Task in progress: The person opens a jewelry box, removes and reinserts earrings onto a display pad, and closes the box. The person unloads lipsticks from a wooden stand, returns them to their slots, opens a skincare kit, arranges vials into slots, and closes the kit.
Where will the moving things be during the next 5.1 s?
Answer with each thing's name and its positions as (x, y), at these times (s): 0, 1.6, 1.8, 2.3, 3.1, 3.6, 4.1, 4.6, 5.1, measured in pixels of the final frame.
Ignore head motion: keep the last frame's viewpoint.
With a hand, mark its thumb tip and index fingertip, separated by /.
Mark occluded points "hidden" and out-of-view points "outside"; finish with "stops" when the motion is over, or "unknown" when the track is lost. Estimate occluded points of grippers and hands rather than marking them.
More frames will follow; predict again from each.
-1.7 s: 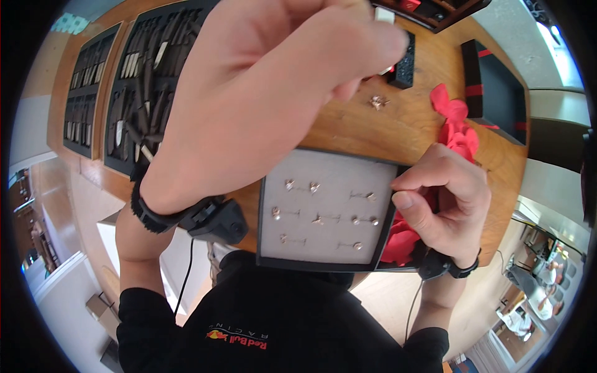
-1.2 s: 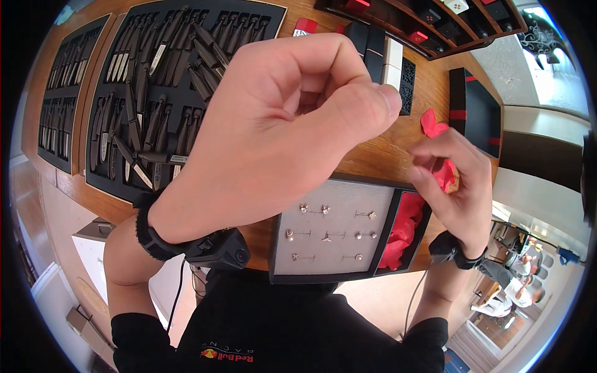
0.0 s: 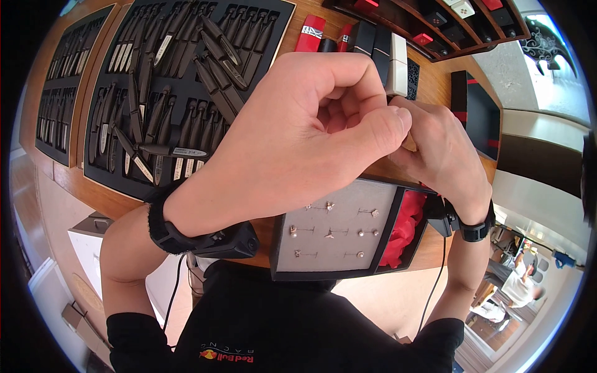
pearl stud earring with gold top: hidden hidden hidden hidden (386, 201) (362, 236) (346, 249) (326, 252) (300, 245)
left hand: (399, 126)/(369, 136) (399, 141)/(370, 145) (401, 140)/(371, 146) (404, 142)/(372, 148) (404, 143)/(374, 147) (403, 149)/(373, 152) (406, 155)/(373, 157) (405, 156)/(370, 159) (405, 164)/(368, 165)
right hand: (394, 137)/(397, 126) (390, 138)/(396, 131) (391, 140)/(397, 130) (402, 149)/(400, 138) (394, 198)/(384, 189) (367, 236)/(368, 222) (354, 252)/(355, 237) (343, 250)/(339, 238) (325, 250)/(317, 232)

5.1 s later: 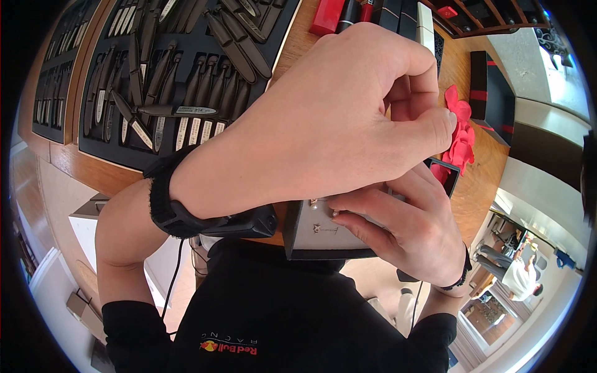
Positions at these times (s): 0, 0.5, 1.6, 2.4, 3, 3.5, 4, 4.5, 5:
pearl stud earring with gold top: (335, 213) (335, 206) (334, 206) (314, 204) (313, 206) (334, 203) stops
left hand: (442, 128)/(402, 127) (440, 127)/(402, 126) (444, 132)/(406, 133) (434, 135)/(408, 128) (436, 137)/(411, 126) (442, 130)/(406, 132) (441, 135)/(407, 133) (431, 118)/(407, 119) (430, 113)/(403, 115)
right hand: (345, 225)/(339, 205) (345, 217)/(344, 197) (350, 214)/(342, 195) (332, 213)/(326, 192) (332, 212)/(330, 187) (350, 211)/(343, 192) (402, 199)/(412, 187) (442, 107)/(433, 94) (428, 115)/(414, 109)

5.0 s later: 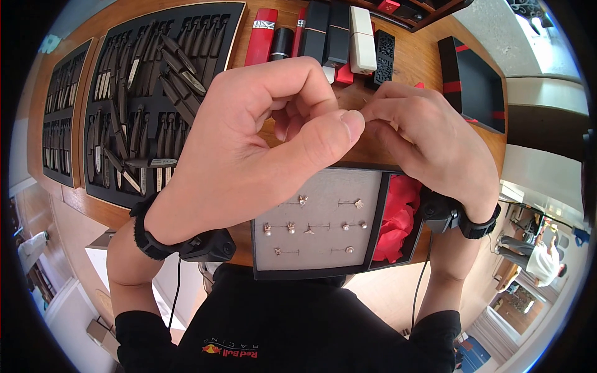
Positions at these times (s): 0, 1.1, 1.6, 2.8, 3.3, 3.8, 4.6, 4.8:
whale-tail stud earring: hidden (368, 135) (369, 132) (366, 135) (368, 117) (358, 147) hidden hidden
left hand: (347, 130)/(314, 140) (351, 152)/(335, 136) (346, 142)/(340, 121) (344, 162)/(347, 136) (354, 138)/(353, 120) (340, 157)/(336, 131) (299, 235)/(316, 229) (301, 237)/(318, 231)
right hand: (381, 124)/(365, 121) (382, 140)/(385, 127) (377, 143)/(394, 127) (379, 141)/(396, 126) (382, 128)/(404, 117) (387, 162)/(396, 146) (379, 167)/(369, 154) (376, 167)/(367, 152)

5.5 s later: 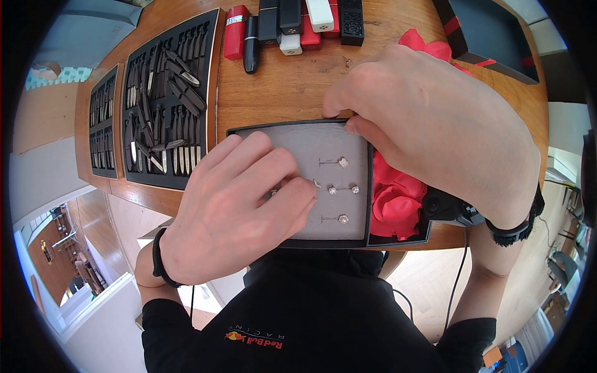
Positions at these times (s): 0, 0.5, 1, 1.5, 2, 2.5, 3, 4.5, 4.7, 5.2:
left hand: (295, 204)/(298, 195) (297, 202)/(306, 192) (303, 211)/(311, 198) (292, 206)/(303, 197) (290, 207)/(302, 196) (280, 227)/(305, 202) (280, 239)/(312, 203) (294, 202)/(296, 190) (300, 198)/(299, 185) (299, 200)/(299, 183)

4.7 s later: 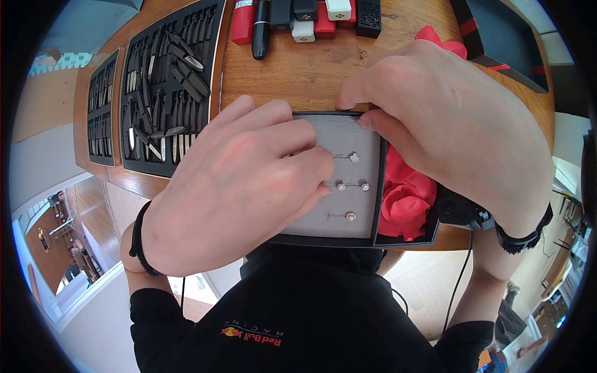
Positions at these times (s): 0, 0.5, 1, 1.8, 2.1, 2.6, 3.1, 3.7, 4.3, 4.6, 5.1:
whale-tail stud earring: (324, 184) (322, 185) hidden hidden hidden hidden hidden (334, 195) stops
small gold stud earring: hidden hidden hidden hidden hidden hidden hidden (349, 84) (349, 84) (348, 93) (340, 174)
left hand: (307, 194)/(309, 180) (306, 195)/(309, 177) (316, 190)/(308, 179) (296, 194)/(308, 188) (291, 194)/(302, 187) (292, 210)/(308, 194) (277, 230)/(317, 195) (287, 148)/(293, 112) (242, 29)/(230, 63) (254, 41)/(249, 72) (289, 53)/(270, 80)

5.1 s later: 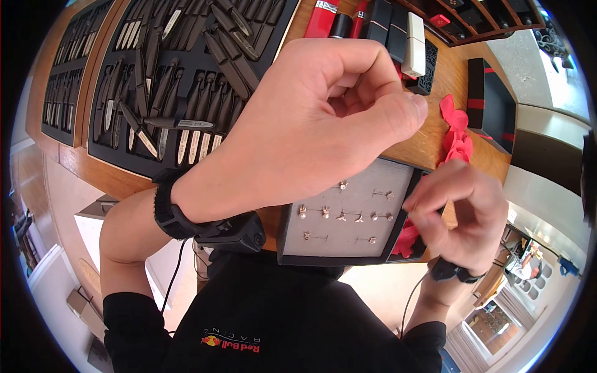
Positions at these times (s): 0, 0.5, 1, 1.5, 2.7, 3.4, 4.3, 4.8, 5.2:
small gold stud earring: (408, 213) (350, 266) (348, 256) (350, 251) (346, 249) (348, 244) (378, 241) (399, 238) (393, 240)
left hand: (412, 112)/(384, 124) (418, 127)/(388, 135) (417, 135)/(383, 140) (415, 142)/(384, 147) (415, 165)/(390, 157) (410, 170)/(391, 160) (397, 224)/(384, 214) (368, 243)/(369, 233) (369, 247)/(370, 233)
right hand: (410, 209)/(416, 203) (353, 264)/(355, 258) (358, 259)/(350, 253) (350, 261)/(350, 254) (349, 248)/(361, 246) (351, 246)/(361, 245) (385, 276)/(431, 256) (388, 263)/(430, 273) (382, 263)/(407, 286)

